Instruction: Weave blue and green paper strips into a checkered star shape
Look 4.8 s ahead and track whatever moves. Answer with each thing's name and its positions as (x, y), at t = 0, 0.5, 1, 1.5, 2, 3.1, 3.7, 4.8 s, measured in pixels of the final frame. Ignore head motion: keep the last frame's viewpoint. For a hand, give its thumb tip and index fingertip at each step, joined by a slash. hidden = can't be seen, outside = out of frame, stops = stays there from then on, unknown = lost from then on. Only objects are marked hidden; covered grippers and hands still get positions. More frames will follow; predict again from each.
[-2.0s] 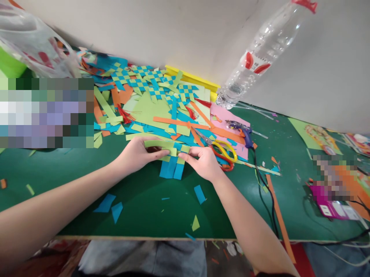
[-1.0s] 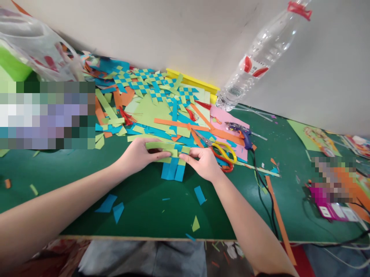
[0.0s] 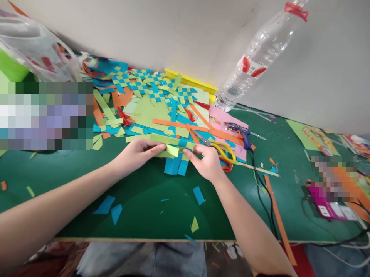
left hand: (168, 147)/(169, 150) (172, 157)/(173, 155) (169, 157)/(169, 155) (169, 154)/(173, 150) stops

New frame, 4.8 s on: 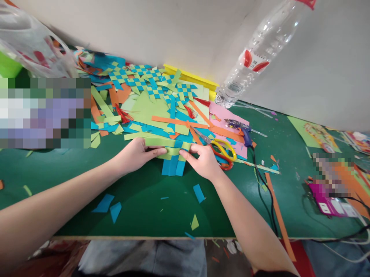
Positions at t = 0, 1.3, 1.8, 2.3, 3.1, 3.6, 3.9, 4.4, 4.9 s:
left hand: (167, 151)/(168, 151) (167, 150)/(167, 150) (166, 150)/(166, 152) (167, 150)/(166, 150) (168, 151)/(165, 153) (167, 150)/(167, 151) (167, 150)/(168, 148) (166, 149)/(166, 145) (165, 145)/(165, 142)
right hand: (181, 151)/(196, 160) (182, 150)/(196, 160) (182, 150)/(196, 160) (182, 151)/(193, 161) (179, 156)/(179, 158) (182, 151)/(187, 160) (184, 149)/(187, 156) (180, 154)/(182, 156) (177, 158)/(179, 154)

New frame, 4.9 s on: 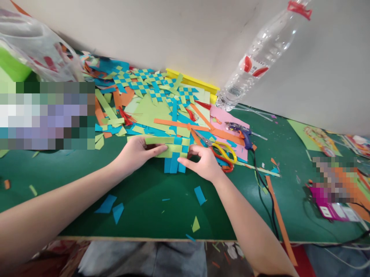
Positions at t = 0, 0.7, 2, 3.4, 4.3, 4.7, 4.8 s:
blue and green woven paper piece: (175, 150) (174, 144) (176, 145) (176, 150) (174, 155) stops
left hand: (167, 147)/(167, 144) (165, 145)/(164, 140) (171, 155)/(167, 149) (172, 156)/(170, 155) (165, 145)/(170, 150) (172, 158)/(175, 151) (171, 158)/(175, 149)
right hand: (179, 160)/(180, 156) (180, 157)/(180, 150) (178, 161)/(176, 152) (183, 153)/(185, 138) (184, 154)/(184, 145) (183, 157)/(180, 146) (184, 157)/(181, 142)

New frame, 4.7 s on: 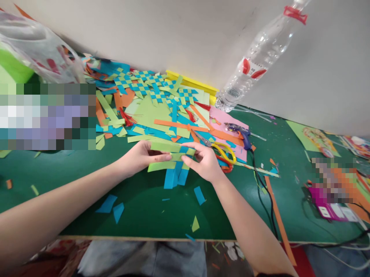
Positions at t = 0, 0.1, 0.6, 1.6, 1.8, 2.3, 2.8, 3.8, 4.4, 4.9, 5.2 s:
blue and green woven paper piece: (175, 158) (175, 158) (174, 157) (175, 154) (175, 152) (178, 149) (176, 147) (179, 138) (173, 147) (164, 133) (166, 134)
left hand: (172, 158)/(174, 151) (171, 158)/(174, 149) (170, 156)/(172, 153) (170, 154)/(170, 153) (169, 151)/(171, 148) (173, 158)/(173, 156) (170, 150)/(175, 155) (161, 139)/(164, 137) (165, 142)/(169, 148) (155, 130)/(161, 131) (158, 132)/(162, 128)
right hand: (183, 157)/(180, 147) (184, 157)/(181, 143) (181, 157)/(178, 155) (181, 156)/(179, 157) (181, 157)/(177, 152) (195, 152)/(184, 144) (192, 154)/(179, 145) (196, 146)/(196, 144) (193, 150)/(187, 148) (221, 137)/(225, 129) (213, 149)/(218, 147)

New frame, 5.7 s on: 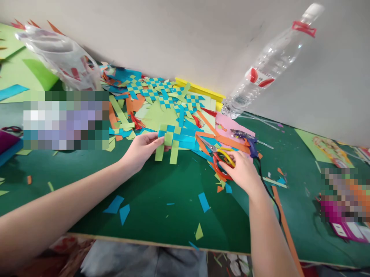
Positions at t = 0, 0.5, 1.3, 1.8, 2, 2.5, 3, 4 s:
blue and green woven paper piece: (173, 140) (172, 138) (177, 143) (179, 145) (179, 145) (176, 140) (173, 140) (177, 143)
scissors with yellow and red handles: (216, 155) (230, 144) (201, 158) (200, 158) (200, 158) (207, 154) (201, 155) (200, 157)
right hand: (221, 162)/(225, 156) (227, 156)/(240, 144) (206, 170)/(210, 151) (207, 167)/(209, 151) (208, 166)/(208, 153) (211, 163)/(215, 149) (209, 165)/(213, 150) (207, 167)/(211, 150)

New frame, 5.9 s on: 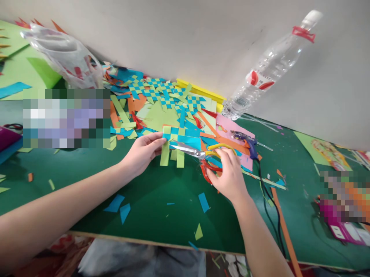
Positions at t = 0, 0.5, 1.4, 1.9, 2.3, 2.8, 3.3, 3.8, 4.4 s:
scissors with yellow and red handles: (204, 155) (202, 158) (202, 158) (201, 158) (201, 158) (215, 150) (220, 148) (213, 154) (205, 155)
left hand: (168, 139)/(170, 137) (168, 140)/(170, 137) (169, 141)/(170, 141) (170, 143)/(170, 144) (170, 143)/(171, 142) (168, 143)/(169, 133) (168, 150)/(174, 140) (170, 144)/(168, 144) (169, 143)/(163, 146)
right hand: (209, 166)/(213, 151) (207, 168)/(211, 151) (208, 166)/(212, 153) (208, 166)/(212, 153) (209, 166)/(211, 152) (216, 159)/(226, 145) (221, 159)/(232, 144) (214, 164)/(223, 148) (209, 166)/(213, 150)

